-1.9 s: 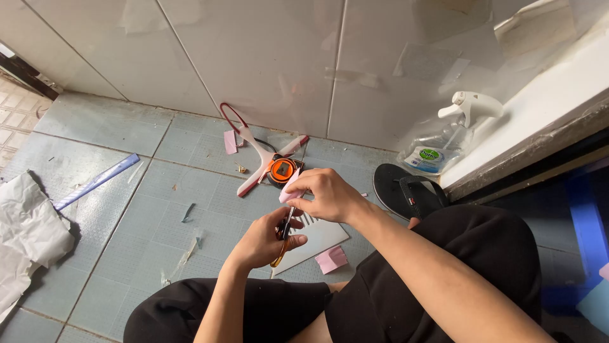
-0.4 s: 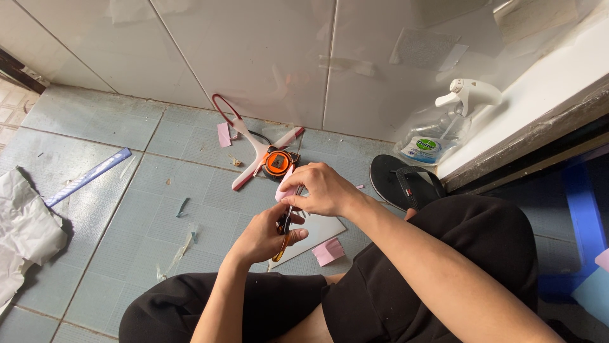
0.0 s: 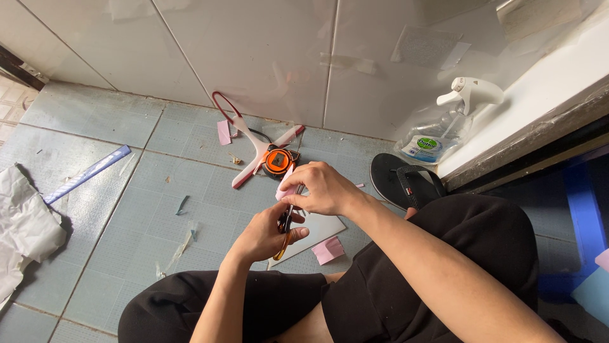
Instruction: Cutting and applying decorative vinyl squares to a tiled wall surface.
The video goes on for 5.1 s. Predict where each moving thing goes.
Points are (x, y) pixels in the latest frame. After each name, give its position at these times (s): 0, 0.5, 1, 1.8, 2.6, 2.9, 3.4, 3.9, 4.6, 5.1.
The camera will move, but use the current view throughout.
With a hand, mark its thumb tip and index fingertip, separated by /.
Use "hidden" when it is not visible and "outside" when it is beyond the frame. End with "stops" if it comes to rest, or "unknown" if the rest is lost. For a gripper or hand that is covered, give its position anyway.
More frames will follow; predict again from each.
orange-handled scissors: (286, 224) (288, 225) (289, 224) (290, 224) (295, 226) (295, 227) stops
pink vinyl square: (285, 185) (286, 187) (285, 186) (287, 186) (288, 188) (289, 188) (288, 189) (288, 189) (290, 194) (290, 198)
left hand: (308, 232)/(297, 212) (310, 234)/(297, 215) (311, 234)/(297, 215) (312, 233)/(297, 213) (317, 237)/(297, 224) (317, 237)/(298, 222) (319, 237)/(300, 224) (318, 237)/(300, 224) (318, 237)/(300, 228) (321, 239)/(300, 229)
right hand: (288, 198)/(282, 189) (288, 201)/(284, 191) (286, 206)/(283, 192) (287, 203)/(284, 192) (286, 205)/(284, 193) (285, 206)/(283, 194) (284, 206)/(282, 194) (284, 206)/(283, 196) (288, 210)/(284, 197) (290, 212)/(285, 199)

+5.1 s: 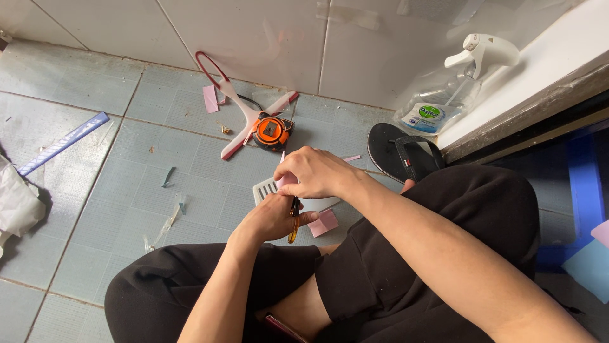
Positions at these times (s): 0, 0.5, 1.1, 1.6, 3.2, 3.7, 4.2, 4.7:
orange-handled scissors: (295, 208) (295, 208) (294, 208) (291, 207) (216, 196) (39, 254) outside outside
pink vinyl square: (285, 176) (285, 175) (282, 174) (276, 168) (249, 165) (83, 193) outside outside
left hand: (317, 218)/(295, 209) (318, 219)/(295, 211) (318, 217)/(301, 195) (314, 212)/(298, 196) (241, 185)/(228, 167) (74, 228)/(60, 207) outside outside
right hand: (286, 191)/(280, 178) (280, 188)/(277, 173) (289, 174)/(277, 166) (282, 171)/(275, 166) (262, 173)/(243, 150) outside/(69, 325) unknown

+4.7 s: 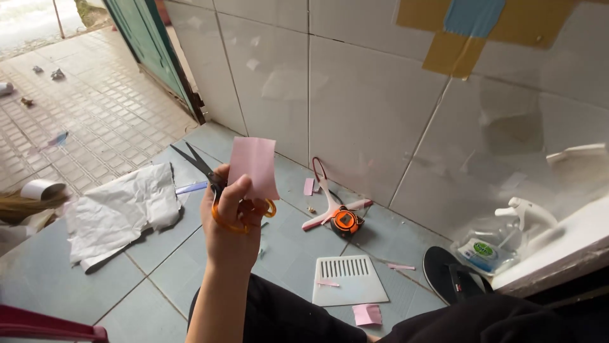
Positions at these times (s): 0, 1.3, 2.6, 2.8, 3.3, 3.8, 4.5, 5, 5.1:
orange-handled scissors: (215, 184) (308, 238) (307, 238) (306, 238) (303, 238) (335, 258) stops
pink vinyl square: (253, 169) (337, 241) (346, 252) (347, 246) (339, 236) (363, 225) stops
left hand: (241, 184)/(240, 173) (321, 240)/(319, 232) (328, 244)/(319, 235) (329, 242)/(320, 236) (322, 237)/(315, 232) (348, 273)/(346, 254) (343, 272)/(346, 255) stops
right hand: outside (354, 251)/(338, 235) (343, 250)/(350, 240) (349, 237)/(355, 219) (340, 246)/(336, 234) (362, 228)/(359, 223) stops

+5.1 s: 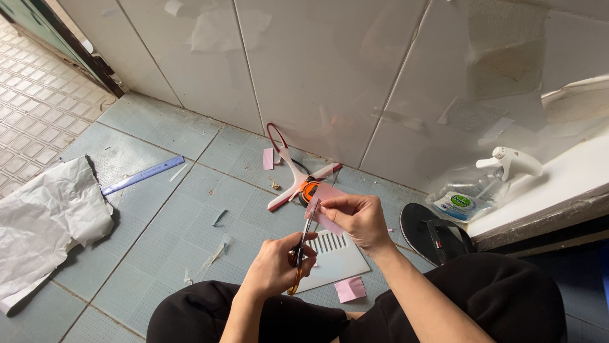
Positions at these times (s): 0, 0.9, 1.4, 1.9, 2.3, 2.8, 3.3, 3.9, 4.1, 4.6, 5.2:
pink vinyl square: (326, 208) (323, 209) (323, 210) (323, 210) (321, 209) (321, 211) (318, 214) (317, 218) stops
left hand: (313, 262)/(316, 238) (313, 264)/(316, 237) (316, 260)/(317, 237) (318, 261)/(315, 238) (318, 260)/(316, 239) (318, 262)/(314, 242) (320, 268)/(314, 247) (324, 273)/(311, 249) stops
right hand: (328, 210)/(324, 206) (325, 213)/(320, 209) (323, 214)/(319, 210) (321, 214)/(317, 210) (320, 215)/(315, 212) (318, 215)/(314, 214) (316, 219)/(312, 216) (313, 223)/(309, 220) stops

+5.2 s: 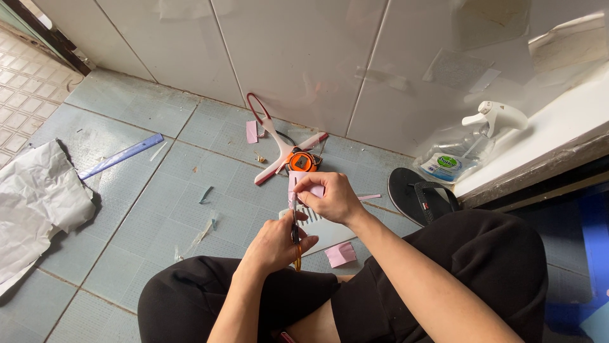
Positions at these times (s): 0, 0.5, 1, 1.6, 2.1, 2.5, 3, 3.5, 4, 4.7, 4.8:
left hand: (316, 240)/(303, 219) (316, 241)/(301, 221) (316, 243)/(303, 221) (316, 234)/(303, 216) (313, 232)/(301, 214) (312, 234)/(300, 215) (312, 235)/(298, 217) (312, 241)/(297, 221) (311, 234)/(297, 218) (310, 229)/(294, 219) (309, 229)/(294, 219)

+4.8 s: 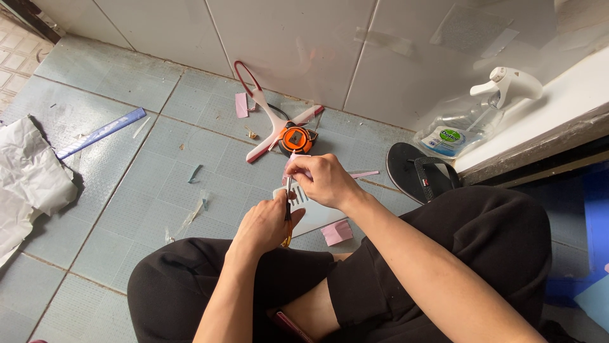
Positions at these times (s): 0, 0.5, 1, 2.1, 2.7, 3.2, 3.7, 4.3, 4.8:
orange-handled scissors: (287, 208) (287, 207) (288, 206) (292, 207) (292, 206) (295, 209) (294, 208) (291, 202) (286, 191)
pink vinyl square: (295, 169) (294, 167) (297, 165) (301, 167) (299, 168) (303, 171) (302, 169) (294, 165) (292, 156)
left hand: (302, 211)/(286, 201) (303, 210)/(287, 199) (303, 211)/(288, 199) (306, 219)/(289, 203) (306, 220)/(286, 206) (310, 221)/(289, 210) (309, 218)/(289, 210) (306, 203)/(287, 201) (303, 192)/(286, 190)
right hand: (295, 172)/(288, 172) (296, 171)/(289, 171) (298, 171)/(290, 171) (301, 176)/(295, 177) (299, 177)/(294, 178) (299, 182)/(297, 180) (298, 191)/(294, 182) (292, 180)/(291, 175) (288, 170)/(287, 169)

